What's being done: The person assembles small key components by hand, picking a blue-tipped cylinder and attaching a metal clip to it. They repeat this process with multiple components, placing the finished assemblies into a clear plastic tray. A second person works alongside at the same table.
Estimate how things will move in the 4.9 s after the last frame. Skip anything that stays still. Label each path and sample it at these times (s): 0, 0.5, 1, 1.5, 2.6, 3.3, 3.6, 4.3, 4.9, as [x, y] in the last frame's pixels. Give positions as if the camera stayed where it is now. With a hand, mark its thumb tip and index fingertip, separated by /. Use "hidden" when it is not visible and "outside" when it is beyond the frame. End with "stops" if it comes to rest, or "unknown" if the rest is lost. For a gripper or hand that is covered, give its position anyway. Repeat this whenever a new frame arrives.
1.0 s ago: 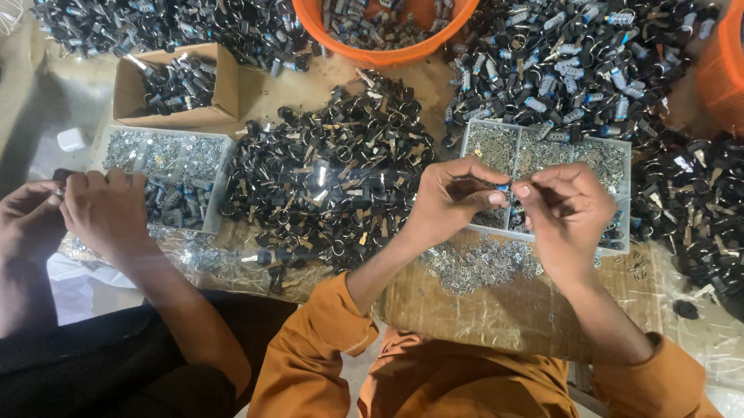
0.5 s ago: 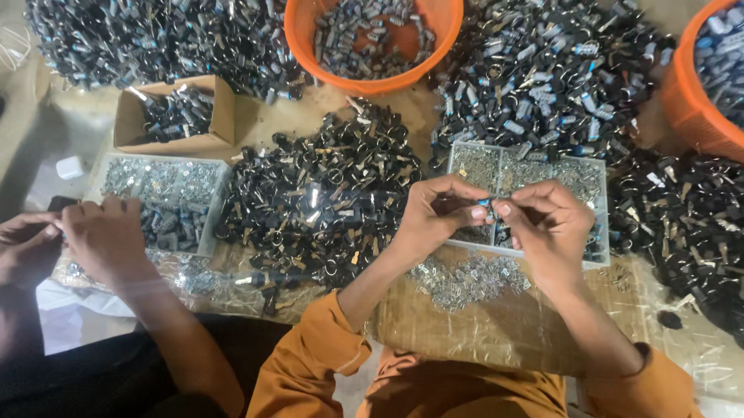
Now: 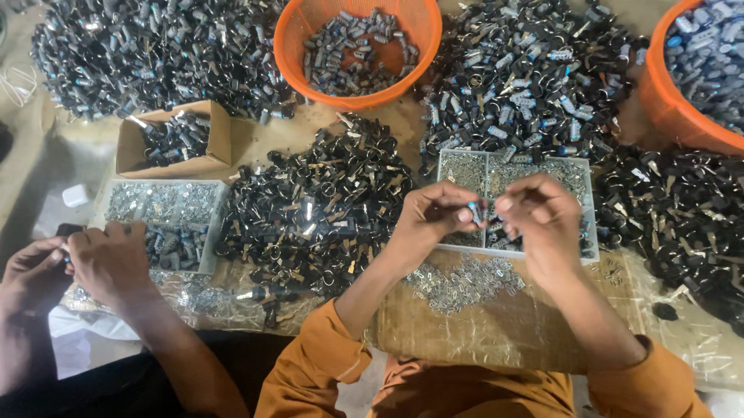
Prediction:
blue-tipped metal lock cylinder: [475, 212] [449, 261] [418, 318] [364, 333] [379, 356] [369, 378] [430, 381] outside [501, 401]
left hand: [469, 214]/[474, 198] [430, 178]/[430, 173] [409, 314]/[409, 309] [356, 331]/[352, 319] [372, 356]/[367, 341] [362, 379]/[360, 369] [424, 381]/[424, 367] [505, 415]/[511, 406] [494, 398]/[487, 384]
right hand: [508, 201]/[515, 189] [718, 292]/[712, 270] [715, 299]/[734, 295] [654, 308]/[670, 288] outside [437, 364]/[424, 334] [494, 384]/[490, 374] [517, 415]/[519, 399] [537, 380]/[541, 362]

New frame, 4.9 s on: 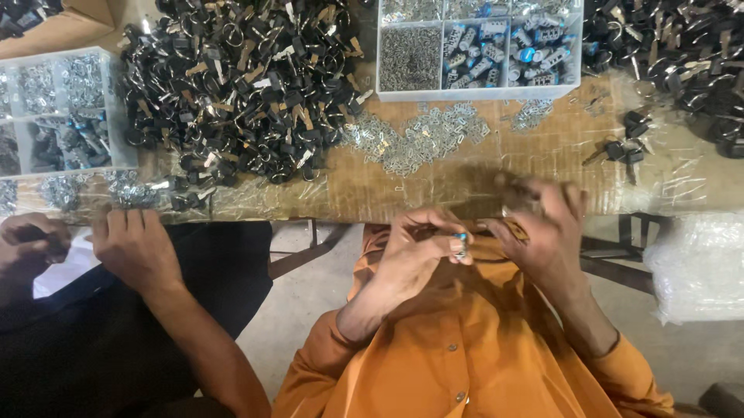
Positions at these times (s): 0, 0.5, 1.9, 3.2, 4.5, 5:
blue-tipped metal lock cylinder: [460, 245] [479, 245] [431, 225] [346, 232] [458, 242] [451, 244]
left hand: [453, 243]/[446, 232] [472, 246]/[476, 233] [423, 228]/[426, 213] [339, 234]/[335, 223] [455, 243]/[460, 226] [453, 242]/[450, 229]
right hand: [500, 221]/[503, 202] [518, 243]/[519, 241] [486, 214]/[487, 209] [380, 197]/[361, 160] [478, 239]/[470, 236] [518, 190]/[539, 155]

